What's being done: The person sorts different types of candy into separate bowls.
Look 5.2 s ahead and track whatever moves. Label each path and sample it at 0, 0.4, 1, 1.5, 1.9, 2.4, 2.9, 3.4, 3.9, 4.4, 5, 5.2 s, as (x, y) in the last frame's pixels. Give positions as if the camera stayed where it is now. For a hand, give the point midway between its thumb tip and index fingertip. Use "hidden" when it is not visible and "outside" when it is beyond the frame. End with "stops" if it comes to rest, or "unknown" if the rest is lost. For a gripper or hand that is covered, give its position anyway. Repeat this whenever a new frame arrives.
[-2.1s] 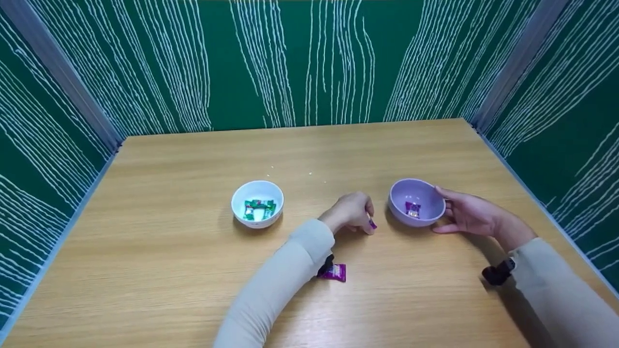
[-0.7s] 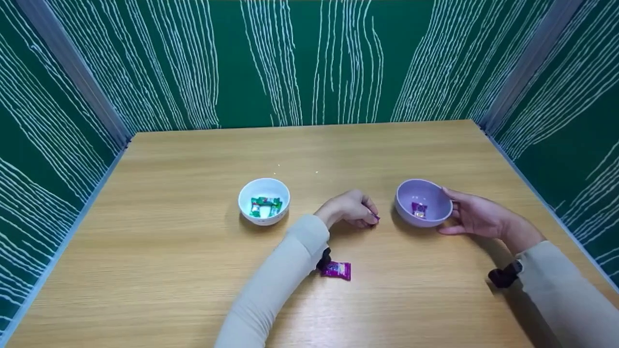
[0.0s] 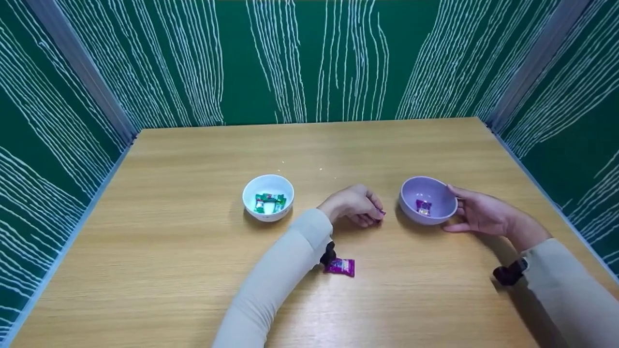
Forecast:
purple wrapped candy: (382, 214) (389, 217) (408, 206) (422, 196) (426, 193) (426, 196) (424, 201) stops
left hand: (395, 215) (408, 211) (422, 202) (438, 188) (440, 187) (438, 181) (442, 182) (428, 204) (381, 242) (361, 259) stops

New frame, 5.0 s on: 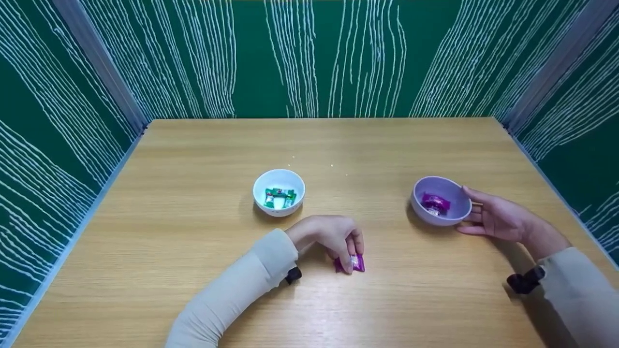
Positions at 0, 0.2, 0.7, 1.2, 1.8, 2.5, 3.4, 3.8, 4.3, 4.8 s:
purple wrapped candy: (350, 263) (350, 263) (349, 262) (354, 252) (357, 248) (384, 236) (418, 229) (430, 226) (441, 215) (448, 208)
left hand: (368, 261) (368, 260) (365, 261) (369, 252) (372, 243) (398, 233) (434, 225) (446, 221) (456, 209) (462, 201)

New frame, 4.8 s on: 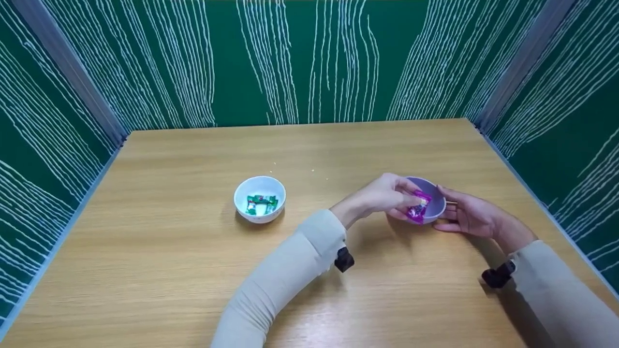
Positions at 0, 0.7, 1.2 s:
purple wrapped candy: (419, 207) (419, 189) (419, 192)
left hand: (434, 199) (431, 182) (433, 188)

